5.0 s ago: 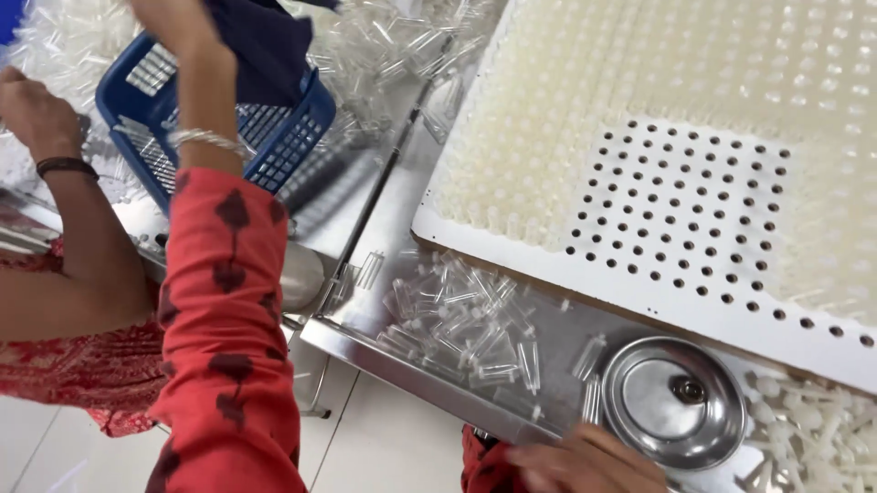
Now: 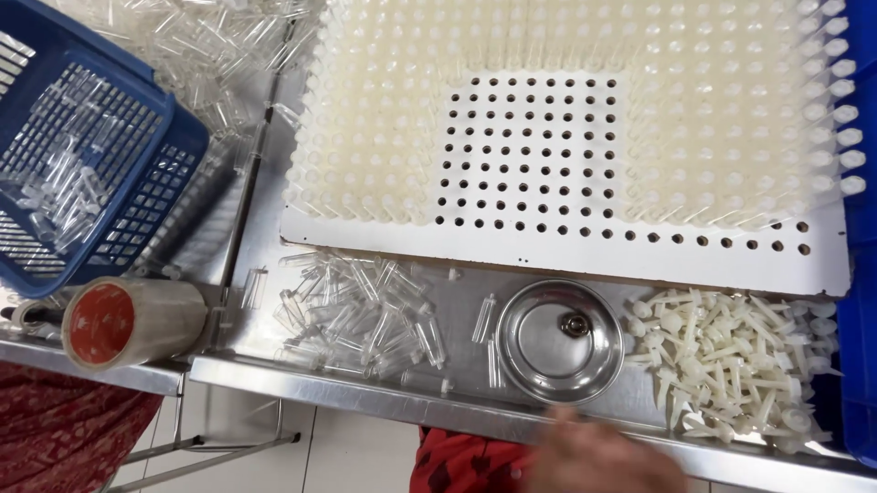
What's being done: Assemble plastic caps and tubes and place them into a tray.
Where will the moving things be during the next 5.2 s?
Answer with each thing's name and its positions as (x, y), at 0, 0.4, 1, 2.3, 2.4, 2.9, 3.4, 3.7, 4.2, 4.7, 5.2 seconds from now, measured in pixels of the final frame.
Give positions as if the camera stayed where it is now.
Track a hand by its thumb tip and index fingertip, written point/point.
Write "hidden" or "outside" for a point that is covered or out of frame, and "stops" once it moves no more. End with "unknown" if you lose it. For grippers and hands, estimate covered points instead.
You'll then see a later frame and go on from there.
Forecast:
navy blue cloth: hidden (484, 432) (194, 249) (240, 261) stops
white plastic cap with stem: hidden hidden hidden (663, 438) (643, 405) (628, 413) hidden hidden hidden hidden hidden
clear plastic tube: hidden hidden hidden (594, 346) (598, 355) (615, 399) hidden hidden hidden hidden hidden
white plastic cap with stem: hidden hidden hidden hidden hidden hidden hidden hidden hidden (672, 380) (688, 450)
clear plastic tube: (484, 318) (484, 318) (484, 318) (484, 318) (484, 318) (484, 318) (484, 318) (484, 318) (484, 318) (462, 327) (522, 268)
right hand: (662, 487)/(642, 460) (589, 409)/(602, 322) (637, 379)/(641, 359) (674, 447)/(685, 430) (658, 422)/(664, 399) (637, 430)/(621, 425) (730, 396)/(725, 373) (653, 399)/(668, 377) (659, 399)/(666, 375) (670, 391)/(688, 375) (706, 457)/(698, 447)

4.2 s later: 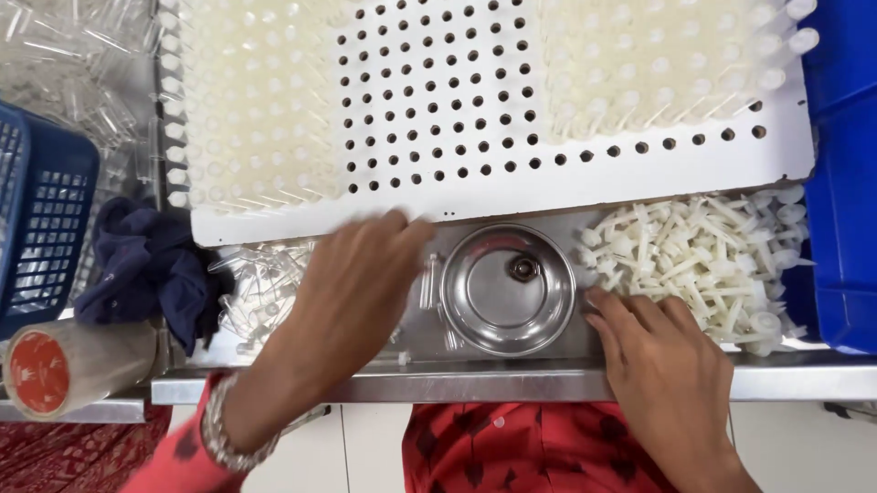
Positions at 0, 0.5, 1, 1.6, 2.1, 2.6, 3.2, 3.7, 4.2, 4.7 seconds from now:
white plastic cap with stem: hidden (602, 297) (640, 355) (575, 320) (597, 375) hidden hidden hidden hidden hidden
clear plastic tube: (429, 281) (388, 292) (433, 214) (539, 306) (581, 363) hidden hidden hidden hidden hidden
white plastic cap with stem: hidden hidden hidden hidden hidden hidden hidden (650, 290) (678, 298) (638, 329)
clear plastic tube: hidden hidden hidden hidden hidden hidden hidden hidden (421, 283) (421, 164)
left hand: (422, 264)/(420, 243) (393, 308)/(382, 279) (432, 256)/(466, 221) (504, 315)/(551, 289) (545, 348)/(565, 352) (861, 81)/(863, 74) unknown
right hand: (597, 317)/(601, 290) (602, 309)/(617, 289) (656, 359)/(650, 349) (598, 328)/(592, 308) (597, 377)/(615, 412) (641, 356)/(657, 323) (626, 358)/(617, 339) (662, 301)/(660, 293) (668, 304)/(659, 298) (633, 343)/(630, 324)

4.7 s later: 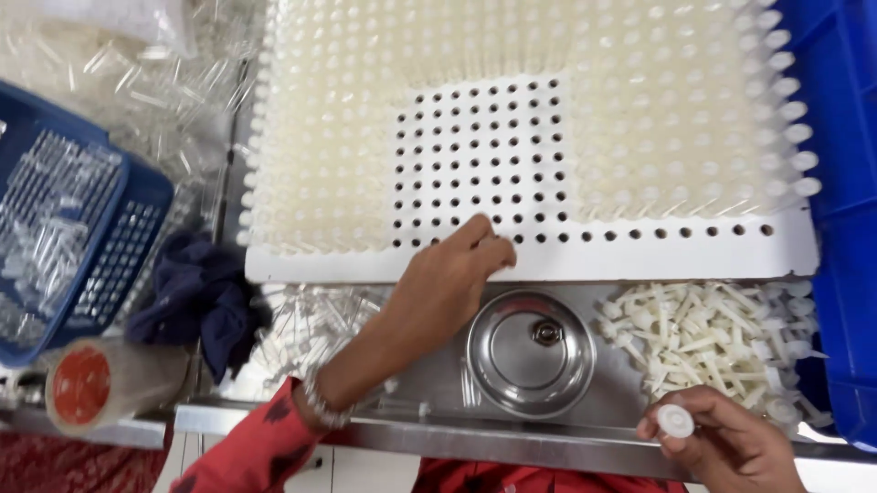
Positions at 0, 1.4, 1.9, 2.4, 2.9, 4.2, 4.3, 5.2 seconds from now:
white plastic cap with stem: (674, 420) (658, 390) (631, 388) (612, 410) (632, 426) (626, 213) stops
clear plastic tube: (493, 236) (561, 357) (574, 361) (588, 408) (591, 421) (620, 234) stops
white plastic cap with stem: hidden hidden hidden hidden hidden (667, 375) (676, 392) (641, 461)
left hand: (496, 266)/(509, 251) (530, 371)/(567, 351) (555, 362)/(596, 350) (598, 415)/(584, 398) (597, 432)/(574, 415) (493, 284)/(503, 278) (422, 332)/(430, 331) (451, 270)/(486, 254)
right hand: (669, 434)/(667, 415) (658, 398)/(631, 398) (646, 403)/(634, 375) (634, 436)/(612, 410) (670, 450)/(647, 408) (689, 393)/(699, 380) (699, 409)/(710, 395) (667, 472)/(656, 458)

